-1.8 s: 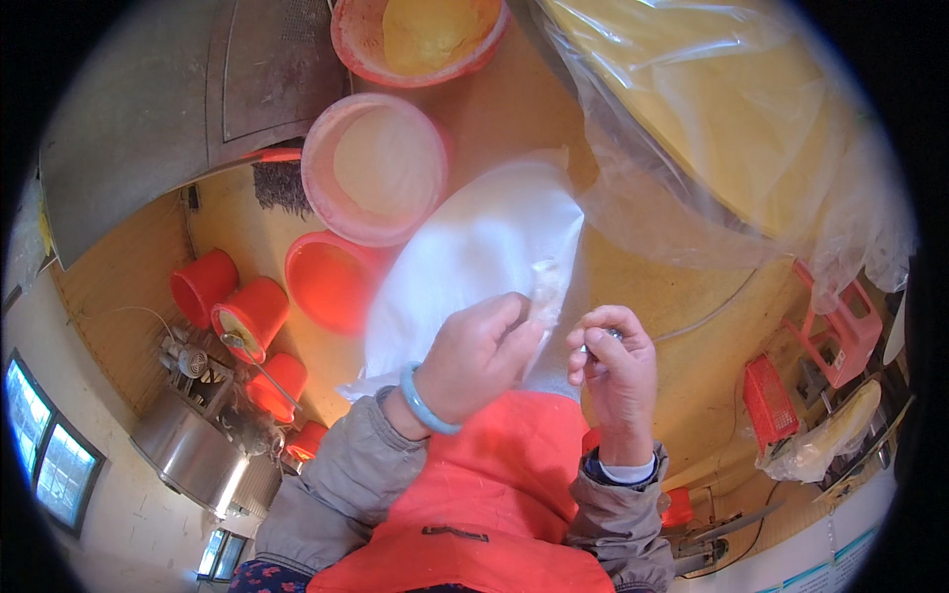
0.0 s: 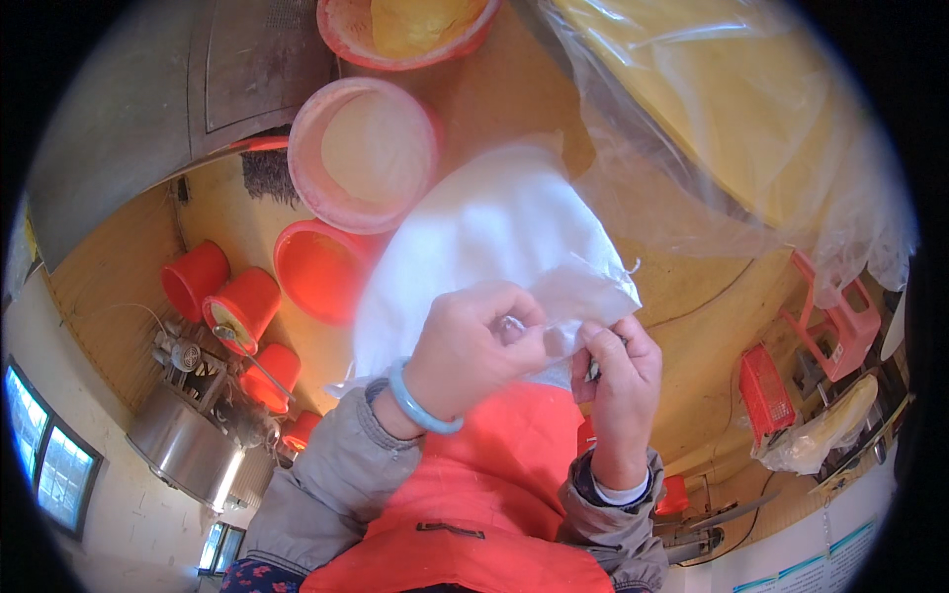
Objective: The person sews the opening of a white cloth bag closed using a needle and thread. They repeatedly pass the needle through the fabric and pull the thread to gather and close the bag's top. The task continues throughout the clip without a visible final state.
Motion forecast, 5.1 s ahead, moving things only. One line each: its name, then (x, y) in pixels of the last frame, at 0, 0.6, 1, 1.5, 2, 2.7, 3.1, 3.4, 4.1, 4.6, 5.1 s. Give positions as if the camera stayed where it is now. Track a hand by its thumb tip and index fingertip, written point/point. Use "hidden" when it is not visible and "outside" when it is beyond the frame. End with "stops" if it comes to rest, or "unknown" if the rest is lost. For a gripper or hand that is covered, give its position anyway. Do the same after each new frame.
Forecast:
white woven sack: (489, 252) (483, 250) (480, 252) (478, 258) (465, 266) (458, 267) (450, 267) (448, 269) (435, 272) (443, 274) (446, 269)
small dark metal tool: (592, 369) (589, 371) (586, 371) (611, 380) (572, 347) (568, 344) (566, 341) (560, 343) (623, 324) (569, 300) (566, 300)
white thread: (513, 325) (528, 327) (509, 331) (507, 330) (518, 336) (511, 352) (520, 357) (526, 355) (496, 359) (498, 355) (515, 330)
left hand: (536, 332)/(533, 325) (540, 333)/(539, 319) (529, 333)/(528, 327) (530, 333)/(529, 336) (523, 337)/(525, 337) (518, 356)/(523, 355) (521, 366)/(519, 358) (526, 370)/(522, 360) (500, 363)/(506, 361) (490, 368)/(492, 370) (515, 349)/(506, 326)
right hand: (591, 323)/(576, 332) (587, 322)/(572, 331) (581, 328)/(572, 340) (603, 370)/(599, 359) (560, 351)/(573, 331) (557, 346)/(564, 333) (553, 346)/(565, 332) (555, 355)/(563, 333) (628, 331)/(620, 322) (572, 302)/(557, 303) (574, 301)/(560, 302)

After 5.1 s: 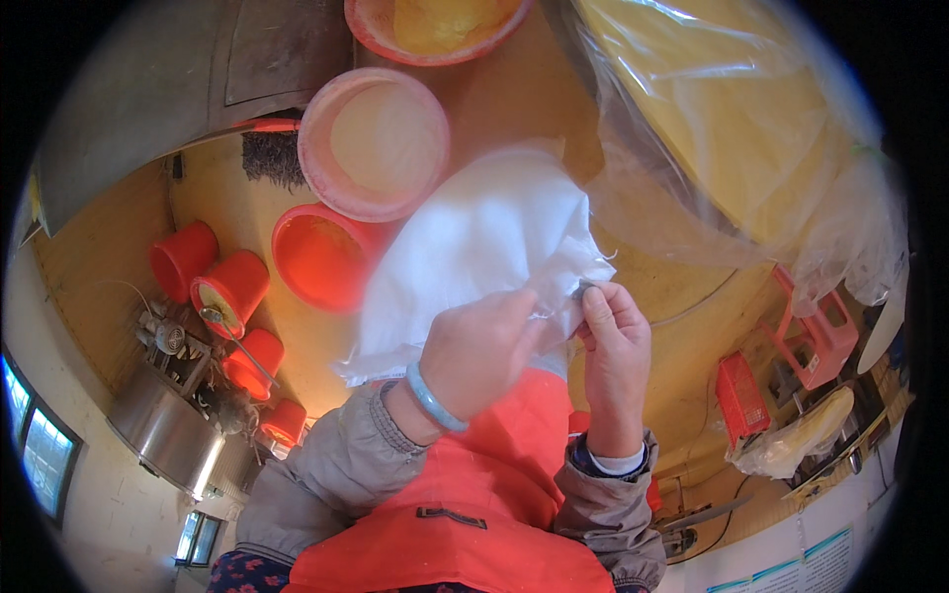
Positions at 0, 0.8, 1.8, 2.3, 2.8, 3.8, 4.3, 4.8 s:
white woven sack: (480, 256) (483, 256) (466, 253) (466, 254) (459, 257) (466, 259) (477, 265) (484, 266)
small dark metal tool: (584, 291) (554, 324) (552, 321) (545, 315) (540, 310) (585, 346) (571, 344) (582, 349)
white thread: (540, 314) (526, 329) (530, 324) (531, 326) (526, 328) (513, 333) (522, 326) (523, 328)
left hand: (539, 331)/(532, 310) (525, 332)/(525, 328) (517, 332)/(520, 330) (519, 335)/(522, 333) (521, 334)/(523, 327) (510, 338)/(510, 335) (501, 343)/(504, 339) (518, 336)/(523, 318)
right hand: (592, 292)/(578, 292) (561, 334)/(568, 334) (554, 324)/(561, 316) (547, 322)/(552, 315) (548, 304)/(542, 313) (554, 327)/(553, 316) (567, 299)/(559, 320) (587, 319)/(579, 325)

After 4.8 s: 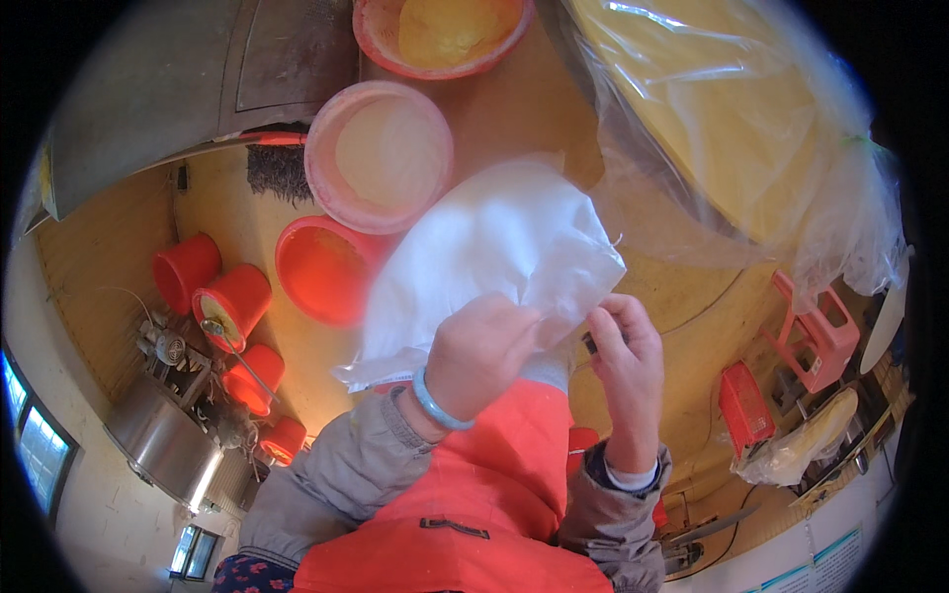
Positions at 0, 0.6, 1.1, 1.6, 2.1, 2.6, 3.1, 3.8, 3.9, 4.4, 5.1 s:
white woven sack: (492, 262) (476, 264) (471, 265) (461, 260) (466, 258) (476, 260) (480, 268) (485, 279) (488, 276) (483, 259) (493, 245)
small dark metal tool: (590, 342) (574, 327) (570, 321) (556, 304) (592, 305) hidden hidden hidden hidden hidden (540, 289)
white thread: (532, 323) (533, 326) (538, 328) (534, 322) (514, 325) (510, 337) (505, 351) (503, 353) hidden hidden hidden
left hand: (527, 332)/(531, 312) (524, 336)/(522, 328) (526, 339)/(524, 333) (518, 337)/(519, 330) (502, 331)/(504, 329) (509, 340)/(505, 344) (477, 377)/(472, 389) (522, 365)/(510, 337) (537, 360)/(523, 326) (500, 296)/(496, 302) (511, 272)/(523, 281)
right hand: (594, 312)/(587, 319) (562, 331)/(574, 318) (557, 326)/(570, 315) (549, 300)/(553, 298) (593, 309)/(591, 297) (571, 270)/(564, 284) (577, 273)/(560, 290) (579, 277)/(565, 303) (578, 277)/(564, 300) (572, 304)/(565, 281) (545, 293)/(535, 291)

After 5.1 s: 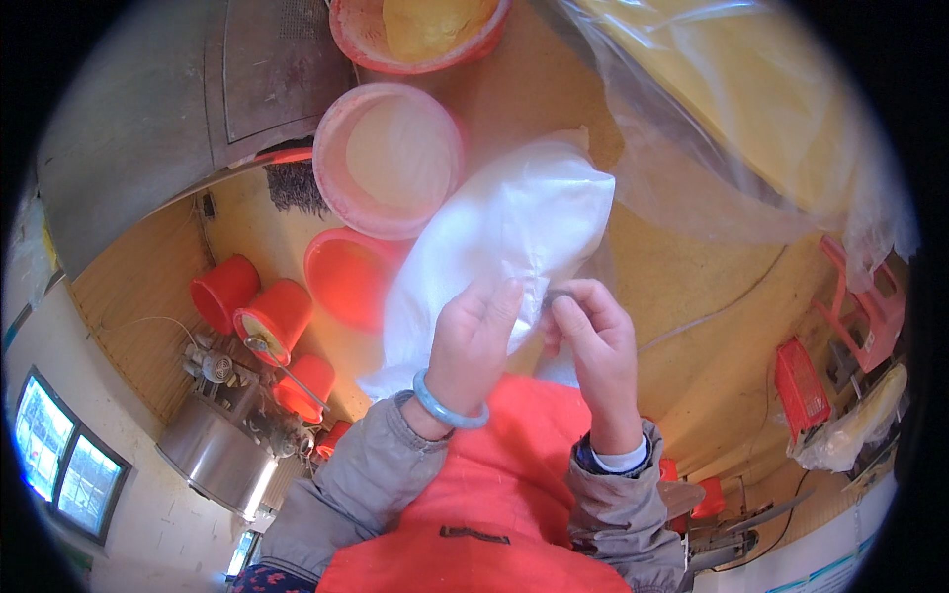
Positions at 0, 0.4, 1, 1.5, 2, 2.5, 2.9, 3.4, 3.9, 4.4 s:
white woven sack: (489, 252) (480, 243) (469, 243) (467, 245) (475, 243) (468, 243) (468, 244) (467, 249) (469, 251) (483, 254)
small dark metal tool: (553, 296) (560, 299) (556, 292) (555, 307) (558, 314) (549, 310) (542, 310) (586, 356) (600, 346) (620, 360)
white thread: hidden hidden hidden hidden hidden hidden hidden hidden (549, 309) (580, 331)
left hand: (512, 283)/(532, 290) (505, 285)/(511, 302) (505, 286)/(506, 307) (516, 298)/(506, 323) (519, 303)/(515, 331) (524, 302)/(518, 324) (518, 289)/(520, 311) (511, 288)/(504, 332) (524, 311)/(508, 336) (530, 348)/(534, 333)
right hand: (559, 301)/(548, 299) (549, 305)/(546, 301) (545, 297)/(541, 297) (548, 306)/(545, 312) (559, 305)/(552, 315) (555, 298)/(549, 314) (541, 312)/(544, 323) (594, 322)/(582, 343) (554, 324)/(555, 313) (589, 335)/(594, 322)

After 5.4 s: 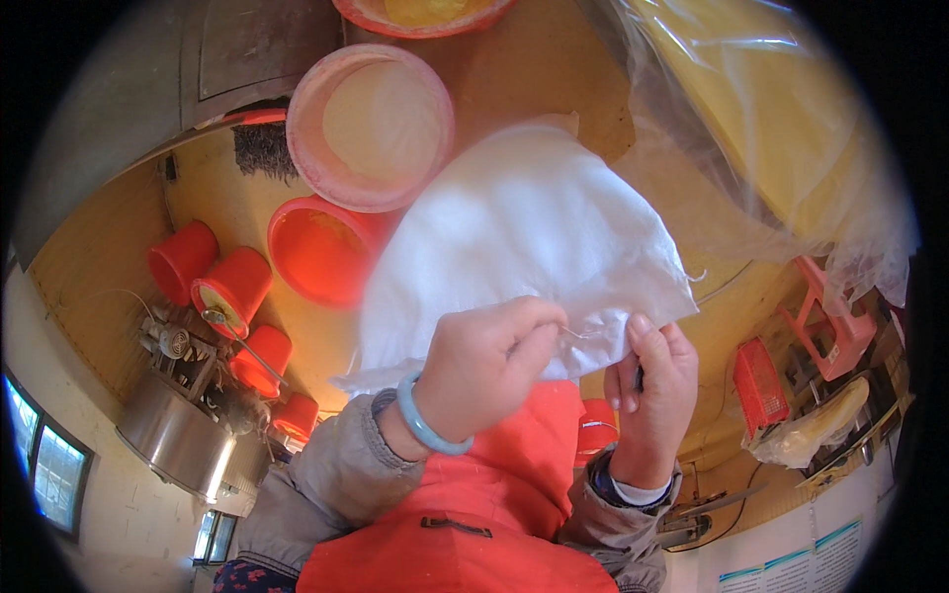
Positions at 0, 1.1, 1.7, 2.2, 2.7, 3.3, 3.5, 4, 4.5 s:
small dark metal tool: (639, 375) (634, 369) (638, 363) (636, 359) (623, 352) (632, 353) (630, 353) (641, 350) (639, 353)
white thread: (575, 334) (594, 327) (577, 332) (575, 329) (510, 328) (583, 323) (575, 328) (557, 339) (548, 330)
left hand: (547, 332)/(556, 324) (585, 335)/(585, 331) (556, 340)/(561, 327) (552, 339)/(557, 328) (531, 342)/(537, 335) (568, 335)/(575, 318) (559, 330)/(564, 322) (565, 335)/(572, 310) (560, 330)/(561, 322)
right hand: (641, 314)/(627, 339) (634, 307)/(615, 328) (636, 303)/(608, 308) (636, 299)/(605, 300) (623, 296)/(599, 298) (630, 295)/(609, 298) stops

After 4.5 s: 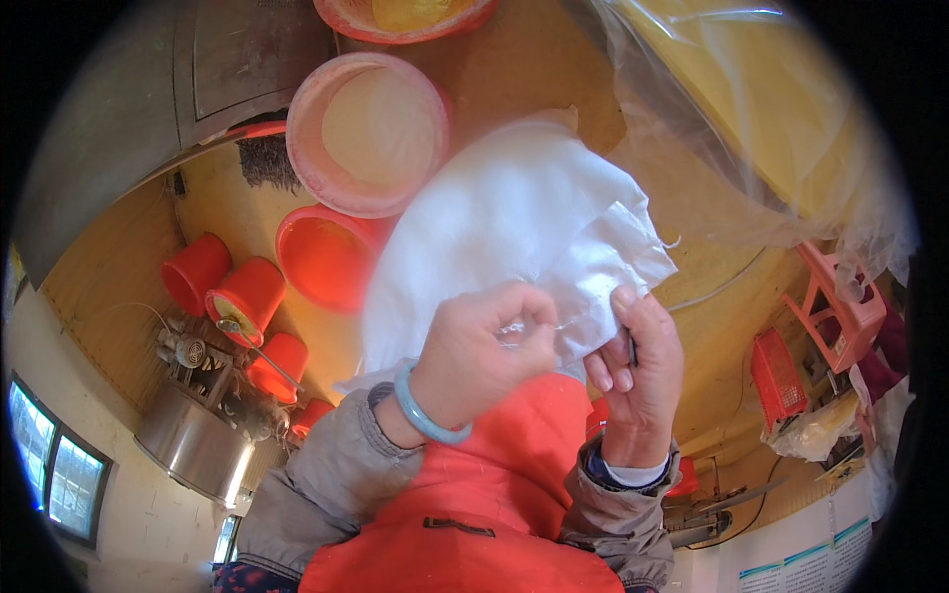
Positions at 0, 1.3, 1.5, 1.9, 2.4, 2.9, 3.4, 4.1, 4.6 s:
white woven sack: (510, 249) (510, 254) (507, 255) (503, 260) (503, 255) (501, 252) (504, 249) (478, 252) (498, 276)
small dark metal tool: (630, 350) (626, 359) (640, 380) (596, 348) (588, 363) (581, 361) (567, 356) (541, 337) (624, 372)
white thread: (534, 329) (542, 340) (538, 344) (549, 349) (551, 351) (553, 352) (549, 355) (532, 364) (483, 366)
left hand: (546, 329)/(547, 321) (534, 347)/(535, 347) (534, 354)/(537, 349) (536, 357)/(531, 352) (529, 359)/(532, 351) (535, 371)/(540, 361) (534, 379)/(539, 366) (520, 382)/(525, 363) (501, 380)/(495, 377)
right hand: (625, 287)/(603, 293) (621, 294)/(607, 300) (653, 331)/(644, 330) (587, 355)/(601, 330) (581, 368)/(589, 351) (570, 363)/(579, 352) (560, 367)/(568, 356) (556, 347)/(545, 330) (629, 372)/(617, 366)

